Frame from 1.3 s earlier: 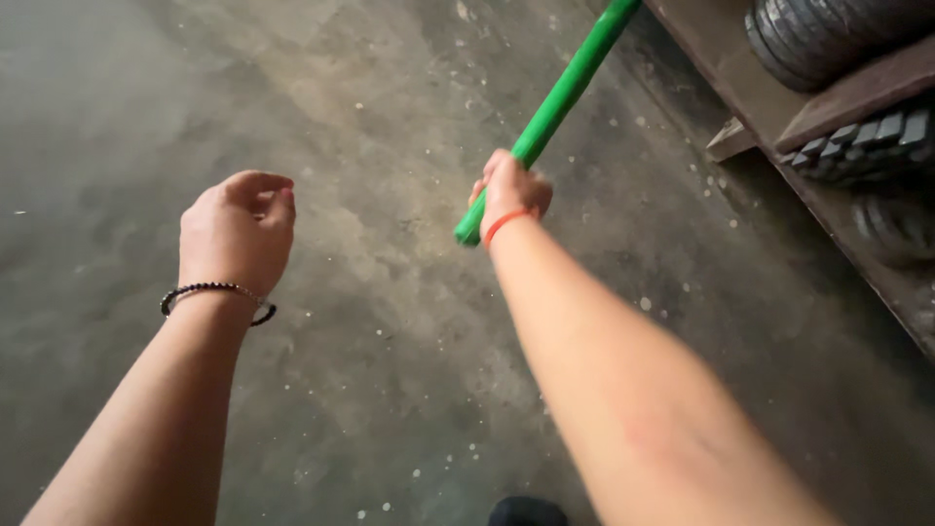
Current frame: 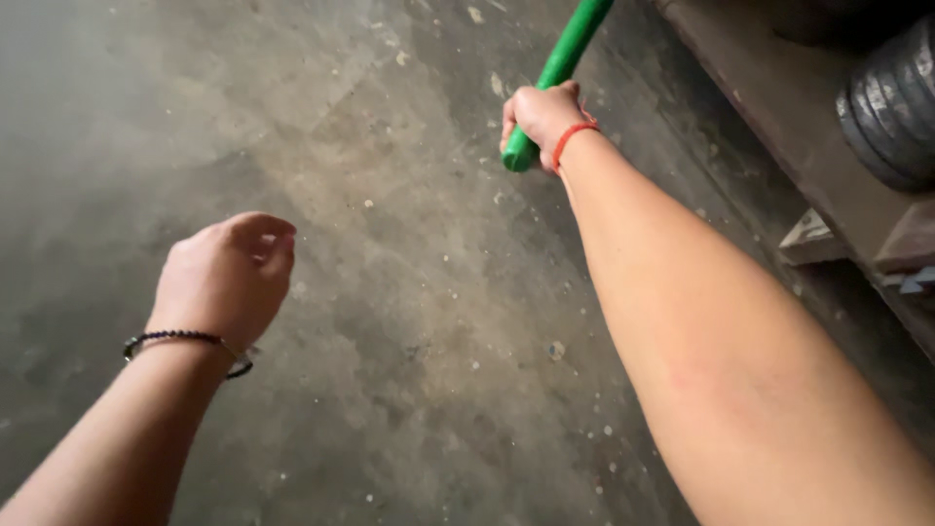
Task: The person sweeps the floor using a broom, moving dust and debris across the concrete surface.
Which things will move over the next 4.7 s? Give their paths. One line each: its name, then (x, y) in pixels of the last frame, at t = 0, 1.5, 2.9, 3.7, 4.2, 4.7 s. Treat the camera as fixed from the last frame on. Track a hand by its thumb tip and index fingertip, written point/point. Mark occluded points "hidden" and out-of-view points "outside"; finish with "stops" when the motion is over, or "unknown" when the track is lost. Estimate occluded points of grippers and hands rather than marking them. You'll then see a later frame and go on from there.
broom with green handle: (570, 47) (378, 319) (558, 21) (416, 119) (269, 289) (120, 203)
left hand: (284, 236)/(285, 232) outside/(15, 386) (177, 258)/(184, 245) (46, 375)/(61, 345) outside outside
right hand: (513, 115)/(537, 94) outside/(377, 436) (512, 102)/(531, 87) (399, 300)/(455, 217) (280, 519)/(342, 394) (301, 405)/(296, 305)

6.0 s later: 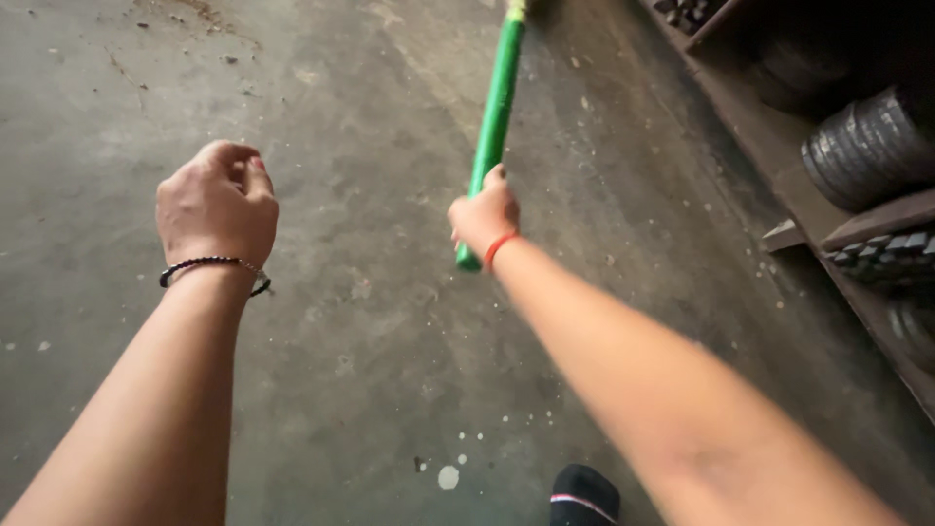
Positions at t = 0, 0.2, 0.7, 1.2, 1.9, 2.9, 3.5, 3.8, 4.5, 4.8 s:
broom with green handle: (497, 110) (385, 125) (398, 63) (455, 125) (457, 68) (401, 78) (290, 131) (205, 53) (340, 37) (577, 51)
left hand: (251, 161)/(250, 154) (249, 140)/(250, 133) (277, 204)/(260, 186) (299, 206)/(283, 187) (275, 184)/(260, 165) (266, 227)/(249, 206) (254, 207)/(230, 199) (219, 77)/(252, 116) (333, 107)/(294, 81) (425, 37)/(419, 42)
right hand: (457, 201)/(496, 158) (357, 250)/(403, 185) (409, 171)/(417, 129) (434, 243)/(459, 225) (439, 158)/(454, 119) (417, 177)/(434, 115) (313, 255)/(332, 191) (258, 155)/(247, 95) (319, 83)/(307, 90) (541, 48)/(550, 64)

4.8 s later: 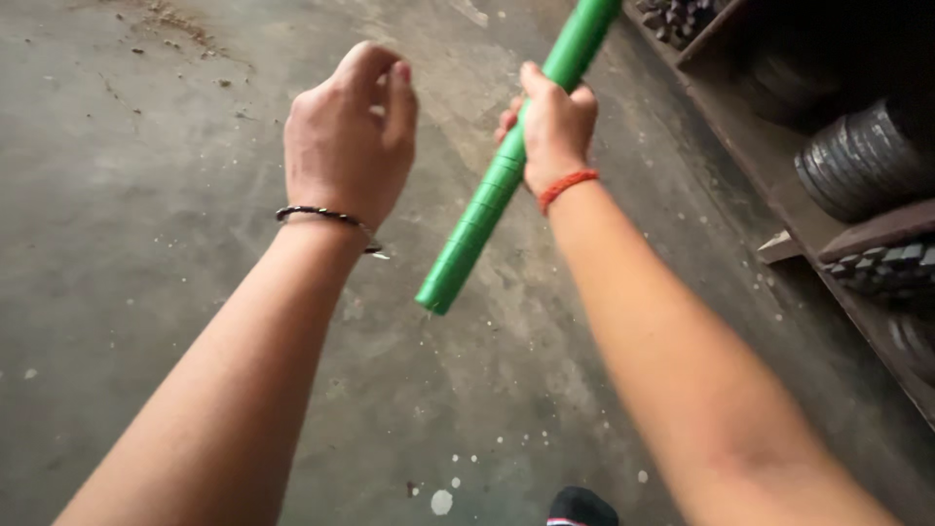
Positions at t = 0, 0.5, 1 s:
broom with green handle: (560, 73) (587, 135) (633, 121)
left hand: (403, 67)/(398, 71) (352, 105)/(351, 97) (344, 142)/(336, 122)
right hand: (524, 71)/(534, 86) (553, 166)/(572, 162) (595, 142)/(612, 139)

